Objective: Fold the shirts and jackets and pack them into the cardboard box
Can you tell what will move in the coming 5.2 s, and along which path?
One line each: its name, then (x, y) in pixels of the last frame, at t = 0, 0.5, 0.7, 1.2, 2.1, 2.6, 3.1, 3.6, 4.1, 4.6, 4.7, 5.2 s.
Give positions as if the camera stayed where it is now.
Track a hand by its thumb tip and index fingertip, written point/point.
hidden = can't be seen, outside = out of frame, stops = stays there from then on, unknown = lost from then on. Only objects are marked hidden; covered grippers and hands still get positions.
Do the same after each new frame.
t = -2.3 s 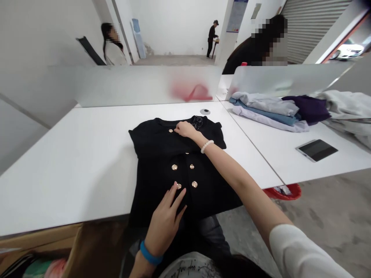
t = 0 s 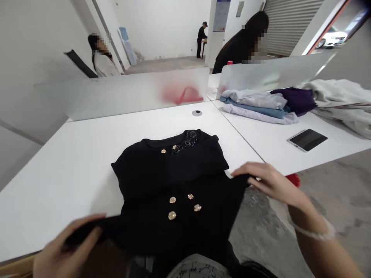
black jacket with gold buttons: (177, 193) (167, 162) (170, 160) (170, 158) (181, 169) (181, 165) (181, 164) (182, 160) (156, 159) (155, 162) (156, 163) (153, 165)
left hand: (97, 225)/(103, 218) (154, 176)/(149, 160) (168, 181)/(163, 165) (163, 177)/(168, 164) (161, 155)/(158, 147) (162, 145)/(160, 145) (170, 144)/(169, 141) (161, 158)/(174, 153) unknown
right hand: (243, 178)/(229, 179) (185, 161)/(179, 148) (183, 169)/(179, 160) (208, 173)/(200, 172) (208, 174)/(209, 168) (208, 170)/(212, 164) (210, 170)/(211, 165) (198, 159)/(201, 152) (154, 181)/(141, 169) (152, 187)/(141, 175) (151, 187)/(143, 178) (153, 193)/(144, 192)

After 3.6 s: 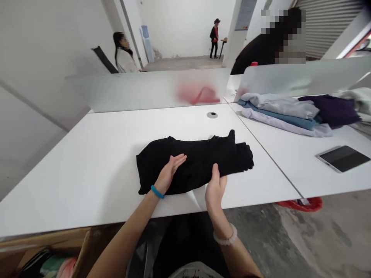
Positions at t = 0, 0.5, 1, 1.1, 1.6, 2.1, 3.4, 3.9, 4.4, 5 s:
black jacket with gold buttons: (194, 162) (168, 158) (166, 161) (167, 161) (164, 164) (158, 172) (132, 222) outside outside outside
right hand: (213, 164)/(216, 156) (165, 181)/(153, 166) (162, 186)/(153, 172) (160, 186)/(153, 175) (163, 193)/(154, 190) (163, 206)/(155, 205) (158, 224)/(157, 199) outside/(80, 251) (95, 252)/(96, 252) outside

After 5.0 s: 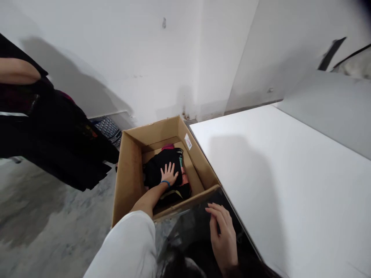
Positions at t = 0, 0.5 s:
left hand: (177, 172)/(173, 163) (194, 148)/(191, 138)
right hand: (213, 216)/(206, 211) outside

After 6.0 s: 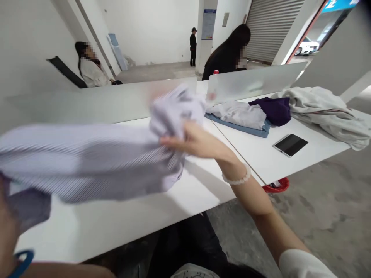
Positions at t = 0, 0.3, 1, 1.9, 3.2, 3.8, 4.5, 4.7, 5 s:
lavender striped shirt: (110, 158) (140, 199) (153, 202) (158, 204) (143, 197) (149, 194) (144, 198) (145, 196) (149, 195)
right hand: (170, 137)/(163, 135) (182, 169)/(181, 166) (207, 178)/(207, 165) (204, 201)/(197, 195) (140, 151)/(142, 150) (245, 148)/(245, 141) (161, 158)/(155, 158) (164, 160)/(158, 162) (188, 157)/(185, 155)

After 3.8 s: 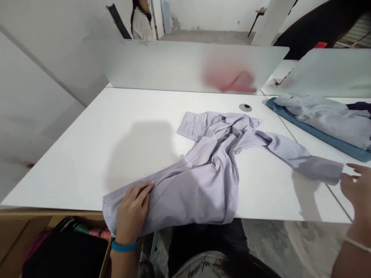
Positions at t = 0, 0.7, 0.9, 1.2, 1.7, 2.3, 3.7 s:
lavender striped shirt: (197, 174) (195, 177) (197, 175) (201, 176) (204, 175) (203, 172) (248, 183)
left hand: (149, 193)/(154, 184) (150, 199)/(159, 189) (151, 202)/(161, 191) (150, 199)/(159, 194) (156, 192)/(154, 196) (95, 214)/(102, 217) (262, 109)/(235, 111)
right hand: (338, 166)/(338, 156) (215, 141)/(206, 139) (219, 145)/(211, 145) (247, 150)/(243, 146) (253, 144)/(244, 143) (264, 123)/(260, 118) (307, 131)/(290, 129)

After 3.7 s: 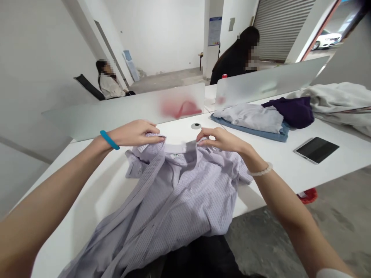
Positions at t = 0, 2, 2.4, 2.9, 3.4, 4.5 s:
lavender striped shirt: (171, 197) (151, 166) (164, 185) (165, 183) (164, 180) (163, 176)
left hand: (164, 139)/(153, 143) (57, 105)/(58, 92) (172, 191)/(174, 177) (170, 207)/(173, 186) (152, 197)/(153, 178) (159, 177)/(162, 171)
right hand: (200, 144)/(197, 144) (160, 63)/(160, 66) (169, 130)/(171, 129) (164, 129)/(165, 127) (220, 160)/(221, 149) (272, 156)/(267, 150)

